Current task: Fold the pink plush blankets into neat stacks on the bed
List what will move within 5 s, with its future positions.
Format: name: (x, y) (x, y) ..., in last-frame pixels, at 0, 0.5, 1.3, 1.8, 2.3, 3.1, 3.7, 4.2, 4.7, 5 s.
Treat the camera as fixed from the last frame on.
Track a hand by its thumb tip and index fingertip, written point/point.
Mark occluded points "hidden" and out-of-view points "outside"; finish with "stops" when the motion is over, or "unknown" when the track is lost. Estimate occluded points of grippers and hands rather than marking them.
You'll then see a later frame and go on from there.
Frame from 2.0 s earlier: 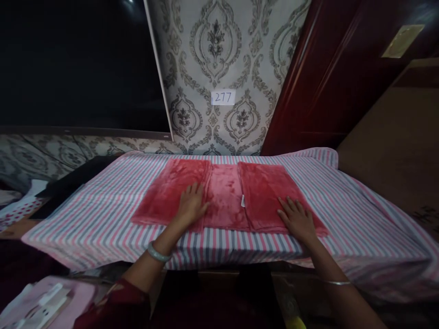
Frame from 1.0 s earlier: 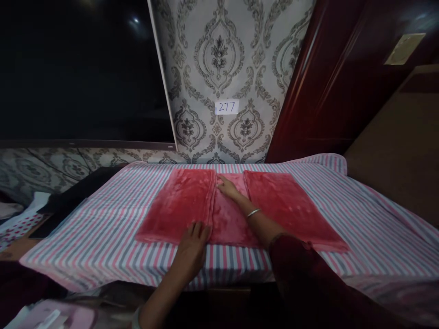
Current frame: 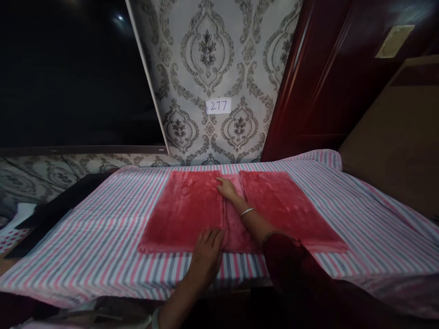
left hand: (216, 245)/(225, 230) (218, 250)/(220, 229) (206, 234)/(211, 217) (183, 218)/(178, 202) (183, 218)/(177, 202) (189, 187)/(184, 179) stops
right hand: (219, 185)/(216, 178) (210, 188)/(215, 178) (207, 191)/(208, 182) (197, 201)/(200, 189) (182, 199)/(184, 188) (198, 188)/(201, 178) (199, 187)/(203, 177) (199, 181)/(204, 175) (203, 181)/(208, 174) (199, 184)/(201, 176)

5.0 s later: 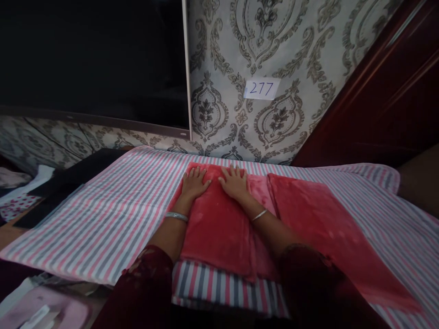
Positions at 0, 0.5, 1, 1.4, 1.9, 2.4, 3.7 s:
left hand: (210, 180)/(204, 170) (210, 180)/(204, 170) (201, 188)/(202, 177) (200, 213)/(199, 196) (200, 211)/(199, 194) (203, 230)/(203, 209) (199, 225)/(200, 206)
right hand: (219, 179)/(222, 170) (223, 193)/(228, 182) (226, 198)/(228, 186) (210, 213)/(213, 196) (227, 221)/(232, 202) (209, 242)/(211, 219) (282, 229)/(280, 210)

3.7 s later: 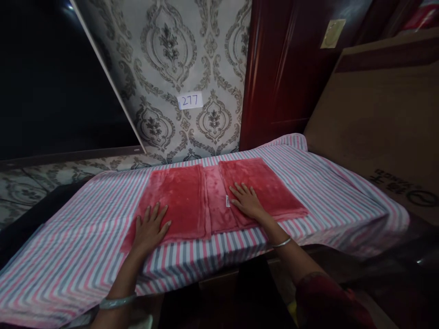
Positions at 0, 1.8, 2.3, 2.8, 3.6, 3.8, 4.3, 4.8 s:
pink plush blanket: (215, 200) (213, 196) (180, 205) (181, 204) (181, 203) (179, 202) (177, 197) (194, 205)
left hand: (166, 221)/(166, 207) (235, 205)/(232, 191) (139, 194)/(156, 195) unknown

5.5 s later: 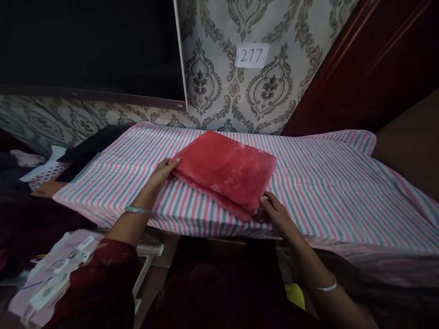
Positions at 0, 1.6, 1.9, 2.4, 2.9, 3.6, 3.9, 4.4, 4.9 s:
pink plush blanket: (226, 171) (228, 154) (231, 136) (224, 169) stops
left hand: (183, 158)/(177, 163) (174, 132)/(173, 125) (174, 134)/(171, 124) (181, 180)/(174, 171) (177, 187)/(182, 176) (215, 148)/(209, 137) (219, 150)/(214, 142) (218, 152)/(213, 144) (215, 144)/(209, 140)
right hand: (256, 196)/(257, 193) (281, 150)/(273, 154) (289, 142)/(282, 139) (279, 183)/(276, 175) (277, 196)/(269, 180) (245, 144)/(248, 133) (232, 150)/(239, 144) (232, 153)/(238, 146) (240, 145)/(244, 142)

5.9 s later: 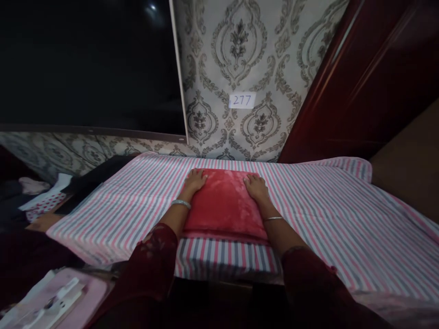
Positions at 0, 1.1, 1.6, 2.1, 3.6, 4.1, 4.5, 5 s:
left hand: (207, 175)/(203, 170) (191, 201)/(186, 190) (186, 201)/(183, 195) (188, 210)/(182, 197) unknown
right hand: (246, 178)/(248, 175) (260, 212)/(267, 199) (277, 220)/(275, 208) (264, 219)/(273, 207) (270, 223)/(275, 206) unknown

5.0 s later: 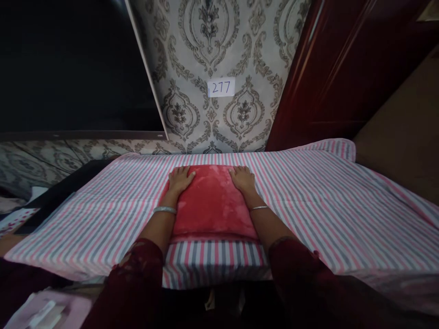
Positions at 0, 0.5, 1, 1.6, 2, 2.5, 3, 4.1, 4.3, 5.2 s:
left hand: (193, 172)/(188, 166) (216, 203)/(210, 185) (218, 205)/(211, 187) (208, 248)/(212, 224) (202, 201)/(211, 190) (228, 184)/(233, 177) (232, 188)/(234, 176) (188, 233)/(182, 214) (183, 239)/(180, 220) (209, 217)/(209, 201)
right hand: (231, 169)/(232, 171) (230, 170)/(233, 170) (206, 179)/(203, 171) unknown

